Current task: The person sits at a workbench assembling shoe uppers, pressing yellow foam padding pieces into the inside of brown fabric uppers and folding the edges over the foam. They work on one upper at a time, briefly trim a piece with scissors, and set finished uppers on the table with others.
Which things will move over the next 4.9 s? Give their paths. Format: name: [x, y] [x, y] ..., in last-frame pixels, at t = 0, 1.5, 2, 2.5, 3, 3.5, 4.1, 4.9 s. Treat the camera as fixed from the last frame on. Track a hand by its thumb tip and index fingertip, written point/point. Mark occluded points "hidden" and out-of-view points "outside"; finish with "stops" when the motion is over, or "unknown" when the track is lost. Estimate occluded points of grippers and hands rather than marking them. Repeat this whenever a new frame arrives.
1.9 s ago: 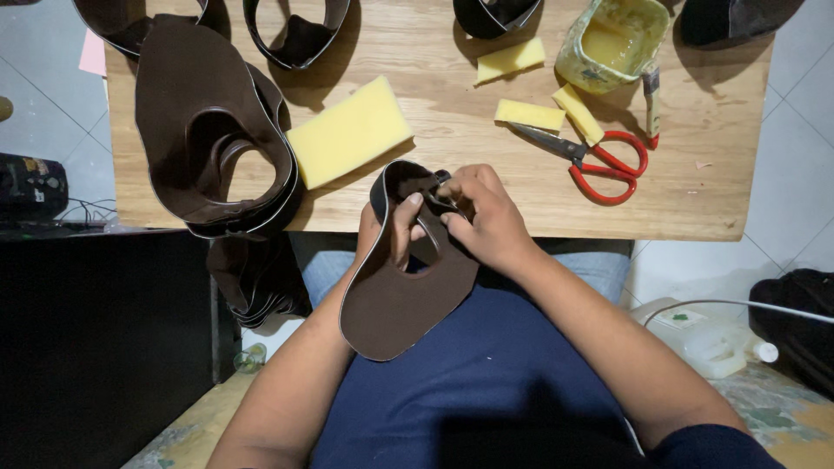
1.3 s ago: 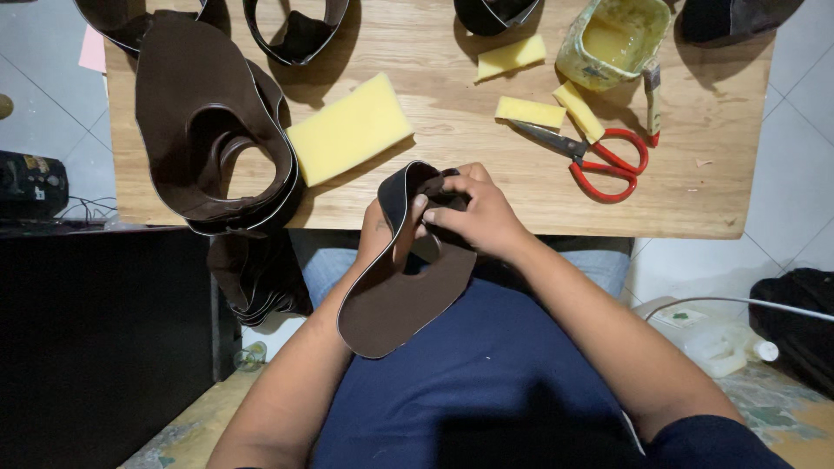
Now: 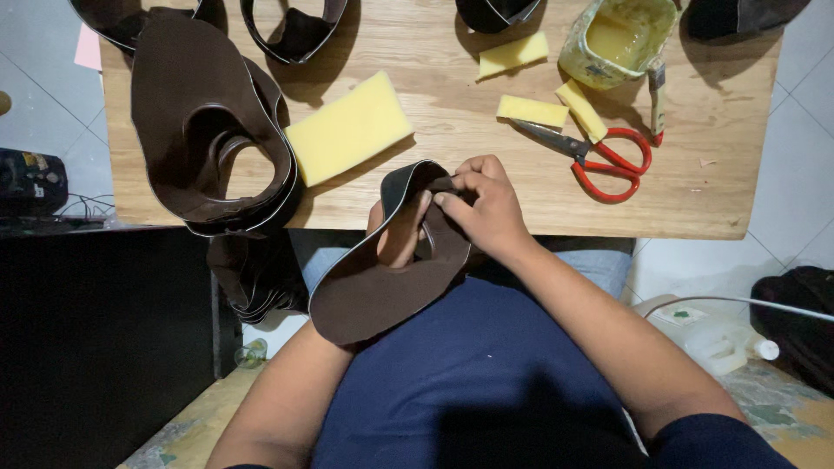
brown shoe upper: [388, 274] [411, 271] [409, 271] [416, 287] [437, 284] [435, 286] [437, 278] [431, 285]
left hand: [425, 194]/[434, 194] [435, 178]/[438, 180] [436, 174]/[447, 177] [442, 188]/[450, 196] [435, 188]/[435, 176] [444, 197]/[441, 181] [424, 189]/[438, 190] [427, 190]/[444, 185]
right hand: [441, 202]/[455, 191] [451, 194]/[461, 196] [460, 200]/[455, 191] [463, 203]/[466, 202] [466, 202]/[483, 177] [454, 203]/[467, 193] [450, 202]/[471, 191] [452, 201]/[468, 180]

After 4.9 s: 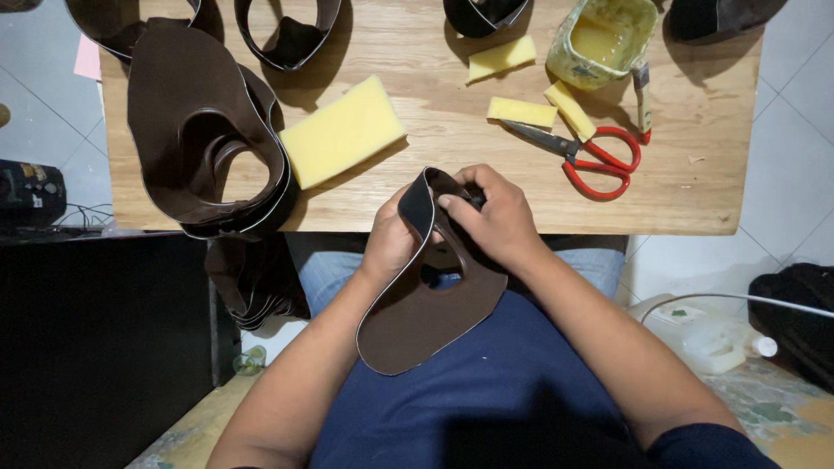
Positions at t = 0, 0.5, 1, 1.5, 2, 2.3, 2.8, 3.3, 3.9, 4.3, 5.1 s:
brown shoe upper: [427, 287] [418, 273] [391, 256] [386, 252] [386, 250] [391, 250] [413, 264] [394, 280] [402, 284] [405, 284] [413, 278]
left hand: [422, 193]/[438, 188] [424, 189]/[417, 186] [452, 197]/[440, 189] [435, 193]/[429, 188] [433, 197]/[431, 195] [437, 198]/[436, 176] [421, 179]/[422, 186] [422, 192]/[435, 208] [431, 210]/[443, 211] [420, 197]/[438, 198] [417, 198]/[429, 201]
right hand: [447, 203]/[462, 182] [445, 202]/[459, 176] [444, 205]/[455, 177] [451, 199]/[446, 187] [448, 193]/[447, 187] [446, 184]/[452, 167] [453, 192]/[452, 181] [444, 205]/[447, 191] [450, 199]/[455, 200] [445, 211]/[459, 198] [433, 217]/[437, 199]

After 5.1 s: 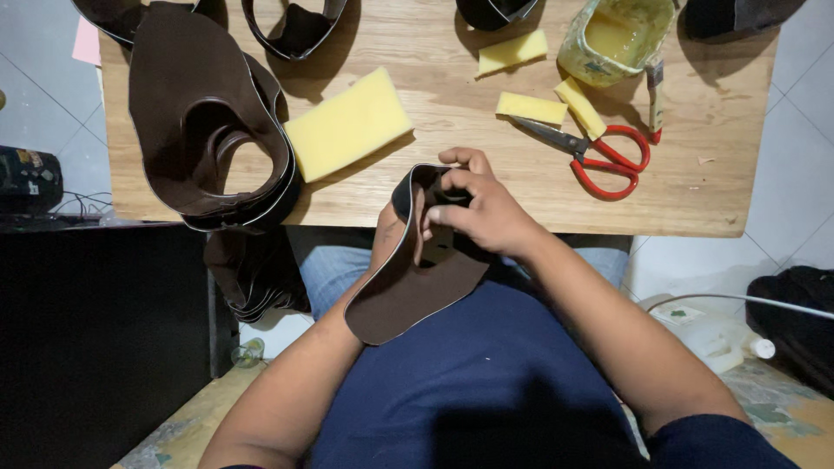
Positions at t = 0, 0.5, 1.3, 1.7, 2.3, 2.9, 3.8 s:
brown shoe upper: [414, 274] [417, 268] [415, 273] [411, 277] [413, 286] [452, 280] [452, 292]
left hand: [420, 193]/[433, 196] [416, 188]/[432, 188] [436, 195]/[447, 188] [426, 189]/[445, 191] [431, 193]/[429, 205] [431, 208]/[420, 194] [445, 222]/[434, 200]
right hand: [436, 213]/[441, 195] [440, 204]/[449, 196] [449, 196]/[463, 163] [447, 201]/[455, 189] [449, 220]/[454, 209] [457, 225]/[463, 191] [456, 228]/[462, 210]

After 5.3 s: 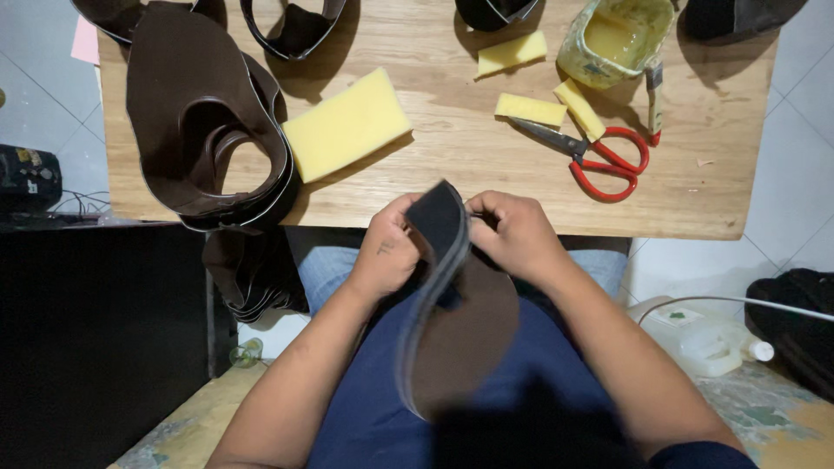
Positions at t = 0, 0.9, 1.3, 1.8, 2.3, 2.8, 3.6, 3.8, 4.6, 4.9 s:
brown shoe upper: [453, 300] [395, 261] [398, 259] [409, 261] [428, 288] [414, 291] [404, 295] [404, 293] [426, 291] [427, 294]
left hand: [443, 227]/[438, 204] [446, 215]/[443, 217] [451, 221]/[437, 220] [448, 199]/[442, 199] [442, 212]/[448, 213] [440, 208]/[444, 212] [433, 209]/[441, 213] [433, 206]/[442, 211] [438, 206]/[432, 209] [437, 216]/[433, 203]
right hand: [471, 223]/[472, 213] [468, 202]/[464, 200] [459, 208]/[462, 191] [462, 190]/[465, 180] [464, 209]/[471, 196] [459, 211]/[457, 195] [446, 221]/[453, 193] [451, 213]/[459, 186] [459, 226]/[467, 203] [458, 217]/[468, 205]

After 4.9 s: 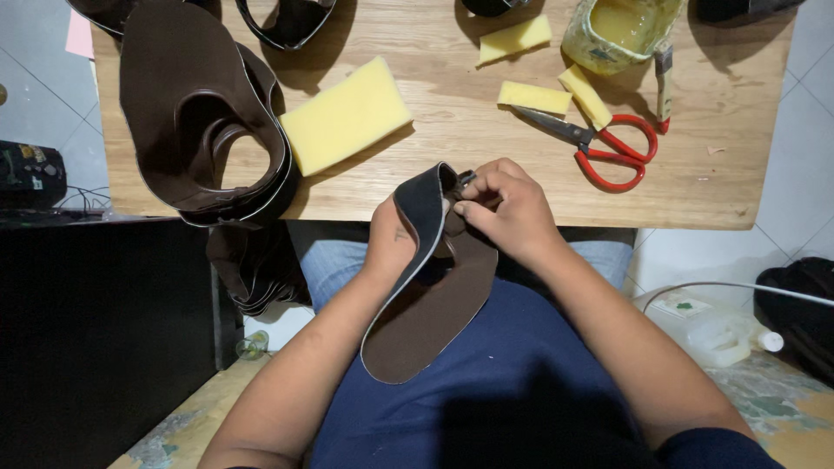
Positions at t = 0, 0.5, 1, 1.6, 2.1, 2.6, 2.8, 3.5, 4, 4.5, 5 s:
brown shoe upper: [430, 287] [430, 284] [418, 295] [419, 286] [418, 287] [413, 283] [414, 293] [397, 277] [399, 264] [352, 253] [325, 209]
red-handled scissors: [589, 139] [589, 139] [589, 139] [589, 139] [589, 139] [589, 139] [589, 139] [589, 139] [589, 139] [588, 138] [549, 126]
yellow foam strip: [585, 96] [585, 96] [585, 96] [585, 96] [585, 96] [585, 96] [585, 96] [585, 96] [585, 96] [609, 113] [562, 101]
left hand: [440, 208]/[436, 194] [438, 203]/[433, 186] [441, 201]/[442, 190] [437, 197]/[440, 213] [438, 202]/[438, 207] [440, 196]/[443, 203] [443, 199]/[443, 200] [425, 187]/[435, 191] [427, 202]/[438, 195] [431, 217]/[432, 185] [410, 198]/[427, 185]
right hand: [461, 209]/[471, 196] [459, 216]/[473, 187] [454, 226]/[465, 214] [451, 217]/[465, 208] [450, 226]/[466, 202] [460, 212]/[462, 209] [456, 214]/[461, 208] [458, 206]/[467, 177] [453, 222]/[457, 216] [615, 156]/[623, 137] [566, 172]/[556, 157]

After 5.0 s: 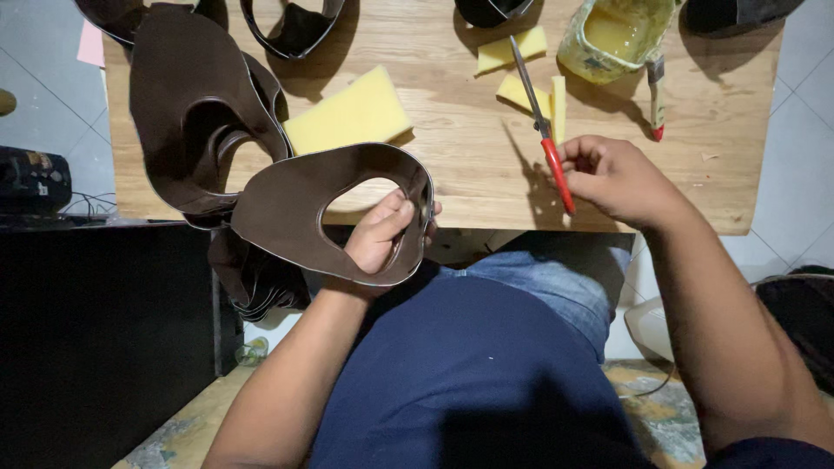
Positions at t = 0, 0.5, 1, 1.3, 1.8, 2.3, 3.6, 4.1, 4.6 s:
brown shoe upper: [326, 215] [304, 207] [331, 200] [340, 199] [340, 204] [331, 219] [320, 226] [337, 243] [360, 221]
red-handled scissors: [546, 134] [516, 196] [501, 201] [500, 204] [508, 211] [497, 218] [515, 146] stops
left hand: [409, 204]/[427, 191] [386, 187]/[399, 171] [408, 201]/[415, 175] [417, 205]/[426, 179] [415, 211]/[428, 186] [418, 208]/[425, 184] [399, 202]/[439, 184] [424, 207]/[437, 192] [438, 212]/[452, 186]
right hand: [564, 179]/[554, 164] [531, 221]/[539, 187] [514, 220]/[521, 193] [510, 224]/[518, 196] [521, 233]/[531, 208] [506, 241]/[516, 213] [525, 176]/[534, 143] [458, 225]/[467, 201] [447, 231]/[445, 202]

